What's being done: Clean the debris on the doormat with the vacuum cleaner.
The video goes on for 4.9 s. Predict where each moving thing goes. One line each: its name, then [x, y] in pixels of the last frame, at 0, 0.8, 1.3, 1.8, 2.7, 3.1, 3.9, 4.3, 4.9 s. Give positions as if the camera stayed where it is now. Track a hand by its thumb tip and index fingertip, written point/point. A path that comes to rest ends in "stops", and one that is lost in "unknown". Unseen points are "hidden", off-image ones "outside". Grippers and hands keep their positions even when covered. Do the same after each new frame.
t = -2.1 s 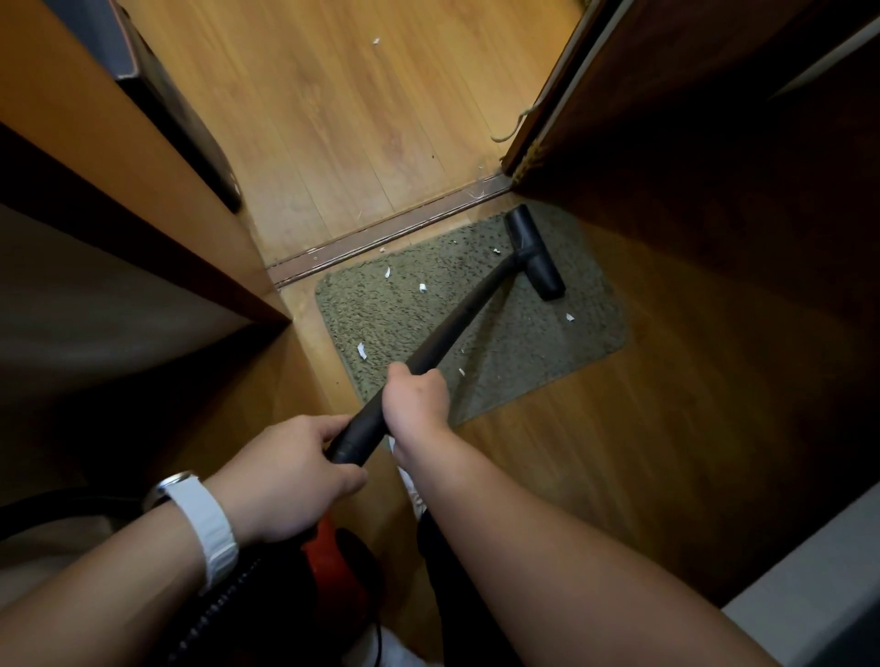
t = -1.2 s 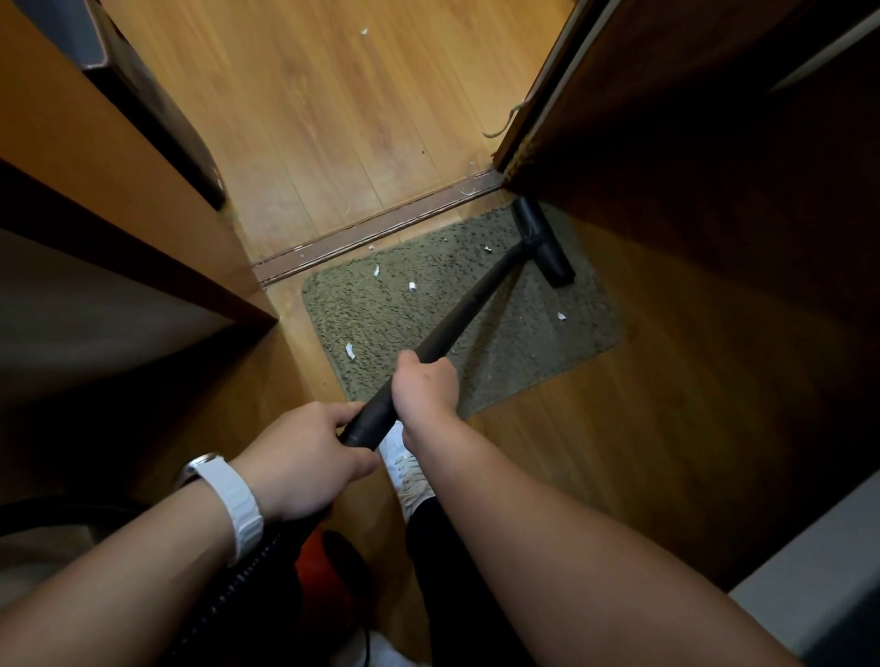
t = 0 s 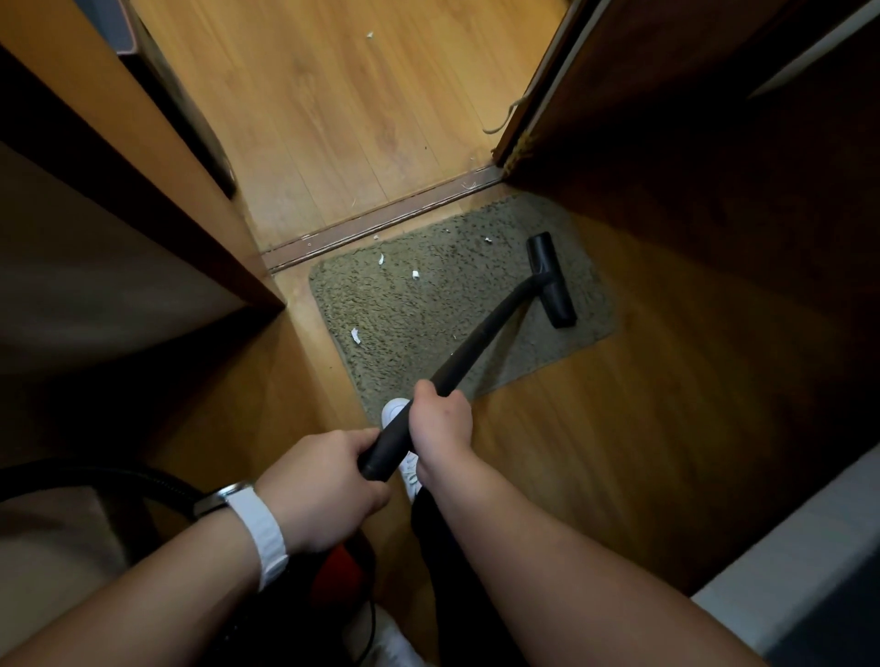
black vacuum wand with floor nozzle: [470, 349] [486, 330] [417, 331] [411, 319] [300, 429] [245, 469] [224, 543] [235, 565] [198, 607]
left hand: [387, 484]/[396, 446] [402, 456]/[411, 419] [344, 481]/[349, 420] [337, 465]/[344, 410] [205, 663]/[209, 616] outside outside outside outside
right hand: [419, 383]/[426, 391] [432, 364]/[436, 376] [370, 368]/[380, 375] [364, 357]/[373, 365] [263, 474]/[279, 478] [206, 518]/[231, 514] [196, 614]/[231, 584] [223, 630]/[245, 607] outside

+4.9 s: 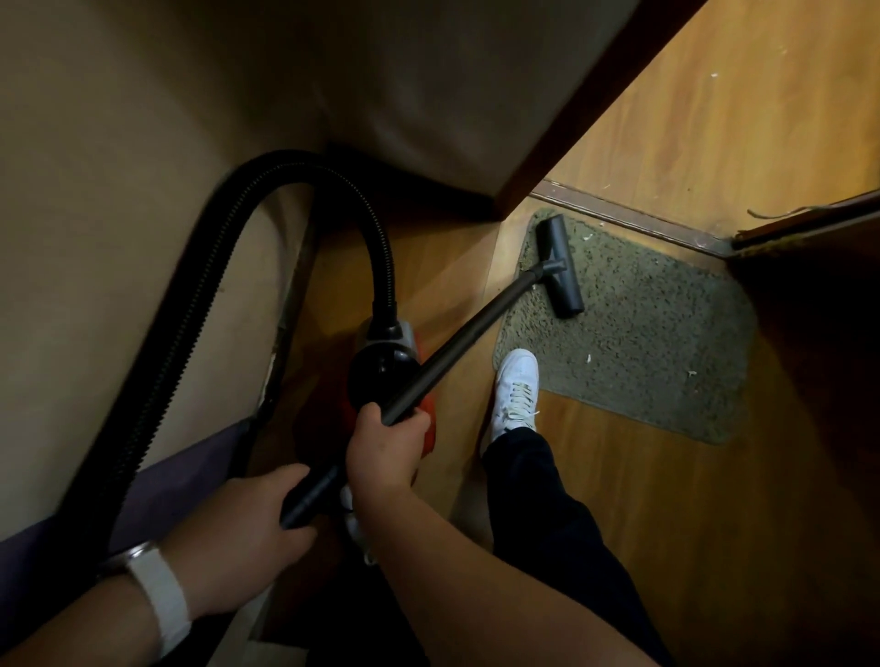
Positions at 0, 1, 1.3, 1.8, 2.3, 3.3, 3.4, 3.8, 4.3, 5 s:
black vacuum wand with floor nozzle: [451, 349] [423, 372] [429, 366] [467, 349] [429, 379] [460, 366] [471, 359] [465, 369] [485, 354] [544, 316]
left hand: [315, 531]/[316, 509] [292, 564]/[291, 542] [300, 553]/[296, 540] [353, 523]/[341, 517] [273, 600]/[279, 579] [335, 537]/[325, 531] [352, 524]/[341, 514] [323, 547]/[319, 529] [360, 518]/[350, 512] [435, 455]/[426, 439]
right hand: [377, 404]/[395, 404] [361, 429]/[380, 425] [368, 421]/[384, 417] [405, 401]/[418, 400] [355, 438]/[373, 434] [398, 413]/[410, 415] [407, 404]/[420, 408] [392, 415]/[406, 418] [419, 398]/[431, 400] [478, 353]/[483, 365]

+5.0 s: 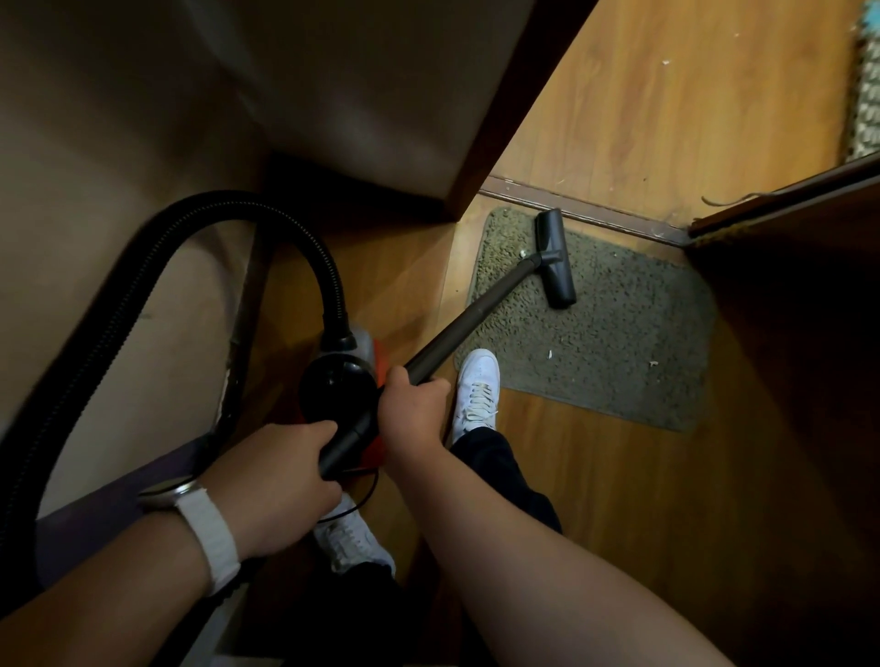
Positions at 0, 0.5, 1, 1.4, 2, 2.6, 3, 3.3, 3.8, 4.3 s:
black vacuum wand with floor nozzle: [457, 330] [403, 366] [392, 382] [368, 386] [374, 375] [375, 372] [401, 349] [433, 334] [454, 321] [377, 336]
left hand: [340, 477]/[332, 462] [249, 555]/[252, 541] [220, 597]/[240, 542] [197, 606]/[210, 566] [219, 577]/[224, 551] [229, 561]/[233, 536] [274, 518]/[266, 498] [316, 494]/[306, 484] [347, 477]/[334, 467] [265, 513]/[272, 461]
right hand: [398, 369]/[408, 378] [334, 414]/[350, 416] [320, 430]/[333, 432] [300, 433]/[317, 434] [306, 424]/[323, 428] [311, 420]/[327, 423] [344, 396]/[357, 401] [378, 383]/[387, 389] [398, 369]/[407, 376] [322, 385]/[337, 388]

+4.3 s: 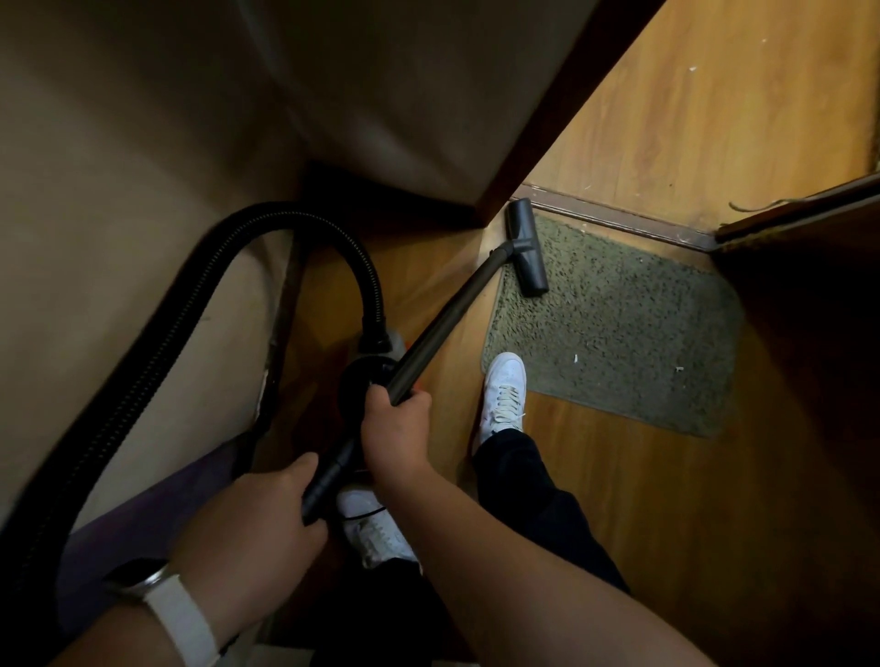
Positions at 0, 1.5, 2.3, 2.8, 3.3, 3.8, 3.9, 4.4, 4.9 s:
black vacuum wand with floor nozzle: [430, 341] [441, 383] [415, 394] [412, 414] [402, 411] [405, 394] [404, 393] [412, 387] [490, 342]
left hand: [336, 505]/[338, 457] [325, 541]/[327, 453] [294, 556]/[302, 478] [281, 581]/[297, 496] [274, 584]/[290, 522] [271, 564]/[285, 490] [268, 565]/[285, 496] [280, 565]/[293, 535] [383, 484]/[378, 468]
right hand: [376, 387]/[388, 389] [384, 430]/[391, 431] [360, 439]/[369, 440] [356, 460]/[361, 461] [337, 456]/[346, 469] [343, 443]/[353, 446] [342, 443]/[353, 446] [348, 445]/[364, 444] [424, 387]/[432, 397]

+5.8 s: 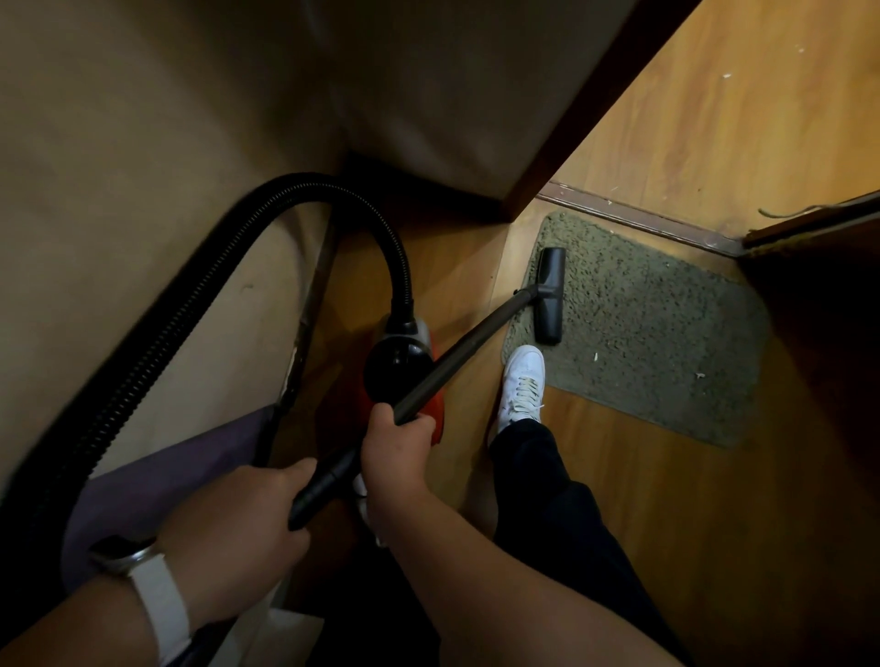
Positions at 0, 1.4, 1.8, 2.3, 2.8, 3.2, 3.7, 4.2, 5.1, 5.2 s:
black vacuum wand with floor nozzle: [445, 366] [503, 337] [448, 358] [464, 351] [527, 375] [521, 373] [577, 358] [555, 351] [709, 348] [722, 349]
left hand: [312, 524]/[335, 463] [388, 470]/[395, 451] [306, 519]/[334, 478] [319, 510]/[348, 468] [377, 502]/[412, 435] [400, 468]/[422, 415] [471, 423]/[482, 385] [436, 415]/[459, 375] [607, 394]/[607, 382] [620, 393]/[618, 380]
right hand: [383, 407]/[393, 412] [443, 376]/[451, 383] [381, 398]/[393, 407] [399, 392]/[407, 395] [447, 404]/[456, 413] [457, 394]/[460, 405] [513, 369]/[509, 381] [486, 363]/[486, 376] [640, 359]/[625, 374] [653, 361]/[638, 376]

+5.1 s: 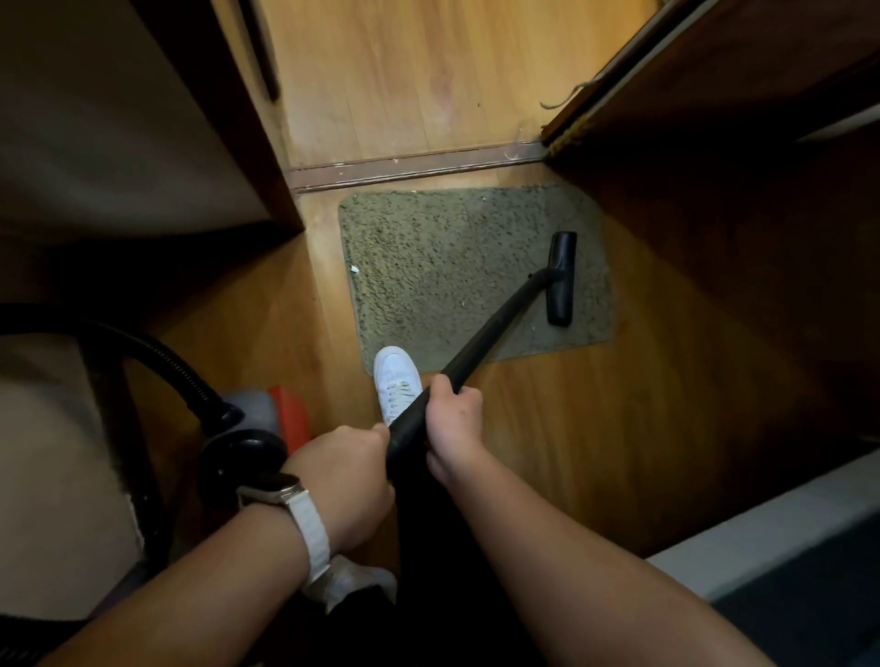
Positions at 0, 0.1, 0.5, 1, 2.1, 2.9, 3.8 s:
black vacuum wand with floor nozzle: [484, 340] [498, 332] [515, 325] [440, 363] [480, 335] [439, 372] [449, 361]
left hand: [385, 465]/[385, 446] [402, 453]/[399, 434] [429, 435]/[415, 419] [332, 507]/[321, 480] [375, 452]/[367, 430] [327, 502]/[317, 479] [345, 482]/[338, 454]
right hand: [431, 378]/[434, 388] [448, 370]/[449, 382] [460, 355]/[456, 371] [382, 406]/[403, 403] [427, 370]/[444, 374] [384, 402]/[413, 402] [391, 395]/[428, 391]

